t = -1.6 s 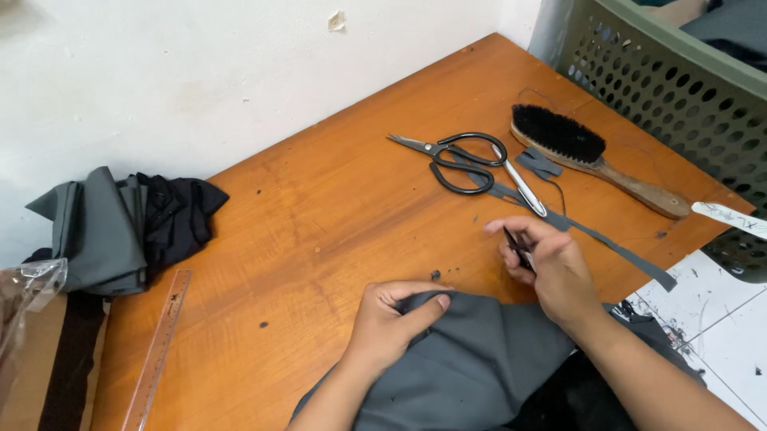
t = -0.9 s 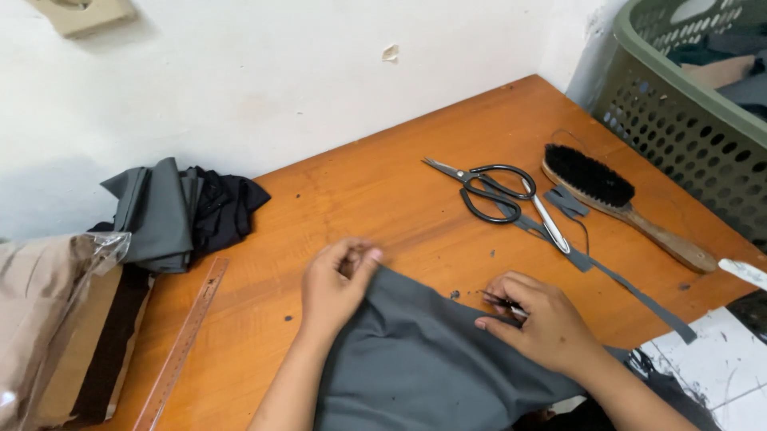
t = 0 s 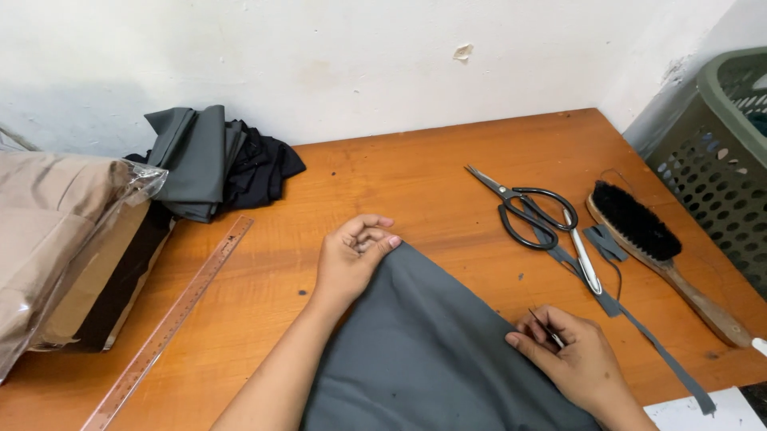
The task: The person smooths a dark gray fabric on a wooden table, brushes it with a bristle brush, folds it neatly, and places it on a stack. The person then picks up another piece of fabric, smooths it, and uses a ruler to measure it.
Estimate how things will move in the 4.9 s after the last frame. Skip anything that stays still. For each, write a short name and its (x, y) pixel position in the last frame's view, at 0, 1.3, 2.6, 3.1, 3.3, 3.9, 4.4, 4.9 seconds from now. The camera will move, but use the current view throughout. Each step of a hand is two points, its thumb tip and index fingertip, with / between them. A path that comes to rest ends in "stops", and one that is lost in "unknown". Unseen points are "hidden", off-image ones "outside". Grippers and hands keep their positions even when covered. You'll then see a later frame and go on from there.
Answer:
dark gray fabric piece: (419, 365) (398, 345) (385, 317) (370, 322) (372, 338) (368, 397) (348, 202) (383, 299)
small thread snips: (548, 332) (577, 424) (476, 177) (531, 254) stops
left hand: (397, 239)/(391, 224) (338, 187)/(356, 152) (233, 311)/(207, 307) (244, 421)/(161, 369) outside/(175, 388) (65, 416)/(40, 380) (82, 316)/(64, 307) (243, 418)/(214, 393)
right hand: (513, 334)/(550, 345) (545, 405)/(563, 406) (437, 191)/(482, 187) (445, 291)/(487, 284) (460, 323)/(473, 310) (538, 251)/(522, 178) (560, 178)/(549, 132) (524, 311)/(523, 282)

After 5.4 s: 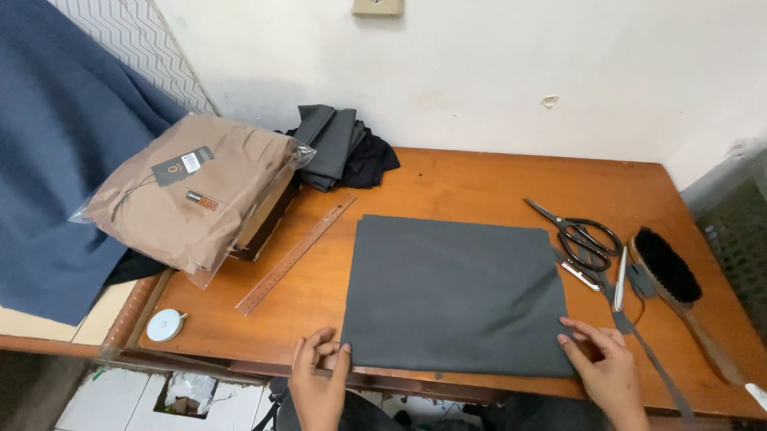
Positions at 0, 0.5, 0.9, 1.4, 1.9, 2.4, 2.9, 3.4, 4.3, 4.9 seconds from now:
dark gray fabric piece: (455, 295) (449, 299) (456, 300) (453, 308) (439, 313) (424, 298) stops
wooden bristle brush: (679, 295) (679, 295) (679, 295) (679, 295) (679, 295) (675, 291) (702, 271) (374, 262) (356, 348) (444, 269)
left hand: (343, 345)/(333, 333) (351, 371)/(343, 336) (371, 405)/(356, 353) (356, 389)/(334, 353) (387, 364)/(362, 318) (427, 363)/(425, 324) (392, 383)/(411, 354) (352, 391)/(362, 373) (338, 392)/(358, 369) (344, 384)/(358, 369)
right hand: (563, 340)/(565, 319) (539, 343)/(543, 314) (448, 388)/(433, 348) (451, 406)/(437, 362) (526, 321)/(546, 286) (696, 328)/(716, 315) (721, 323)/(735, 315) (392, 267)/(387, 256) (381, 343)/(367, 329) (463, 287)/(467, 271)

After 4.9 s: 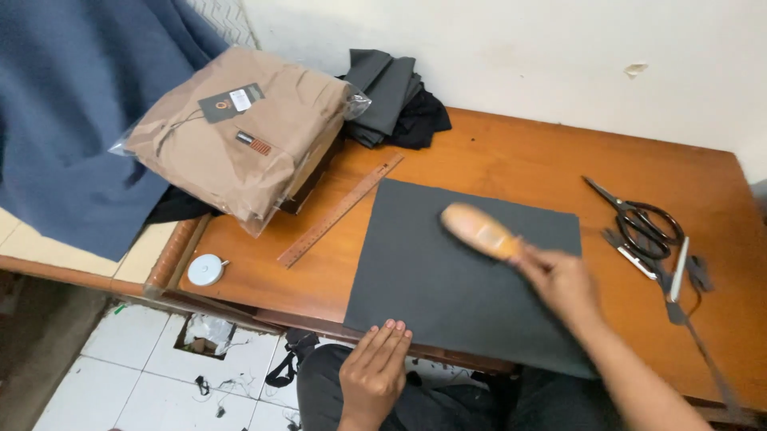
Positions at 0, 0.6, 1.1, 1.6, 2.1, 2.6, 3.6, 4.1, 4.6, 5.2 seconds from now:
dark gray fabric piece: (473, 275) (473, 275) (463, 260) (461, 233) (461, 230) (454, 242) (389, 272) (392, 281) (446, 295) (466, 308)
wooden bristle brush: (497, 242) (605, 236) (565, 357) (581, 336) (592, 319) (682, 289) (695, 297) stops
left hand: (397, 349)/(410, 335) (399, 337)/(407, 332) (482, 349)/(470, 304) (484, 314)/(466, 271) (487, 312)/(469, 268) (516, 312)/(499, 276) (467, 360)/(454, 302) (471, 387)/(458, 328) (505, 373)/(496, 332) (390, 245)/(384, 245)
right hand: (516, 262)/(519, 246) (618, 255)/(625, 241) (581, 376)/(569, 350) (587, 357)/(583, 331) (600, 351)/(600, 325) (683, 333)/(689, 309) (571, 289)/(571, 263) (572, 292)/(586, 268) (557, 285)/(562, 282) (580, 308)/(592, 292)

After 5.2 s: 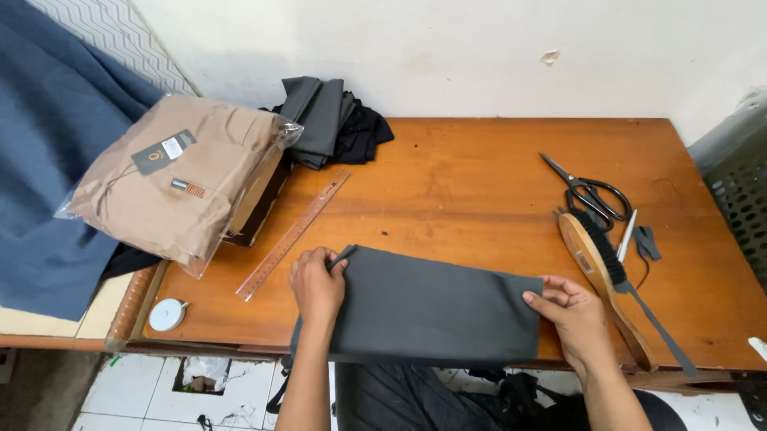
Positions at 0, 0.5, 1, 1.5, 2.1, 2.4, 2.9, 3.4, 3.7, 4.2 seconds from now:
dark gray fabric piece: (425, 311) (472, 331) (513, 342) (496, 344) (449, 321) (437, 206) (439, 294) (438, 265) (434, 265) (434, 311)
left hand: (342, 262)/(336, 263) (362, 307)/(337, 265) (391, 330)/(387, 314) (365, 327)/(357, 313) (309, 281)/(292, 309) (258, 186)/(247, 195) (329, 352)/(329, 351) (341, 245)/(333, 242) (342, 250)/(339, 252) (329, 378)/(342, 375)
right hand: (528, 296)/(538, 278) (618, 330)/(608, 324) (670, 333)/(661, 332) (666, 339)/(661, 341) (617, 292)/(606, 292) (665, 161)/(654, 152) (576, 356)/(564, 345) (543, 231)/(546, 230) (535, 230)/(539, 229) (612, 312)/(650, 297)

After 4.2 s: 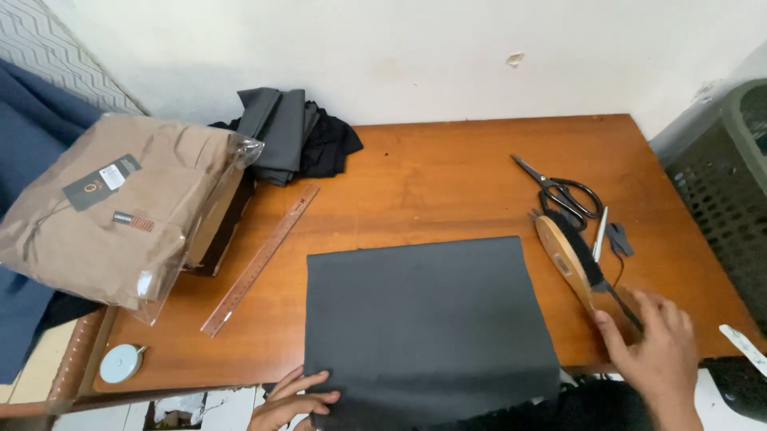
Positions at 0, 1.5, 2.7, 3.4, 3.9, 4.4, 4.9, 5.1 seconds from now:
dark gray fabric piece: (422, 329) (417, 319) (418, 315) (429, 320) (444, 255) (450, 251) (445, 251) (426, 260)
wooden bristle brush: (580, 275) (422, 350) (360, 339) (549, 308) (516, 194) (662, 309) (609, 315) (635, 290)
left hand: (315, 415)/(330, 410) (316, 393)/(323, 381) (316, 390)/(322, 379) (339, 364)/(344, 367) (396, 337)/(395, 336) (395, 338)/(390, 346) (396, 345)/(391, 347) (375, 359)/(370, 365)
right hand: (598, 313)/(632, 294) (462, 371)/(450, 359) (389, 348)/(384, 350) (579, 351)/(576, 340) (530, 225)/(528, 211) (674, 349)/(681, 342) (631, 364)/(627, 356) (659, 336)/(644, 314)

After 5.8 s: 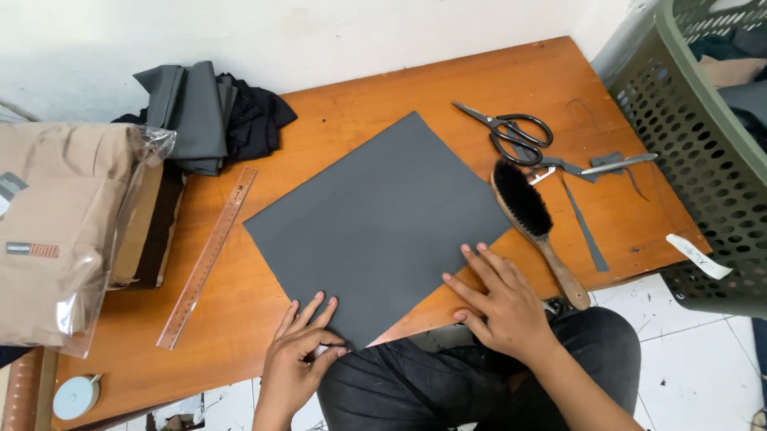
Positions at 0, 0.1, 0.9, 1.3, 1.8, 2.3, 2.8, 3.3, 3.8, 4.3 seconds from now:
dark gray fabric piece: (378, 227) (380, 228) (331, 250) (297, 267) (297, 271) (355, 297) (370, 277) stops
left hand: (347, 347)/(340, 351) (346, 346)/(340, 352) (291, 372)/(286, 373) (248, 388)/(245, 399) (249, 406)/(249, 416) (255, 414)/(257, 415) (249, 291)/(245, 289) (256, 274)/(249, 272) (335, 282)/(320, 257) (341, 304)/(310, 253)
right hand: (455, 309)/(443, 275) (459, 312)/(447, 281) (516, 290)/(505, 279) (555, 258)/(555, 264) (406, 316)/(393, 261) (489, 313)/(480, 302) (452, 226)/(459, 184) (452, 225)/(455, 198) (430, 246)/(437, 203) (426, 278)/(424, 233)

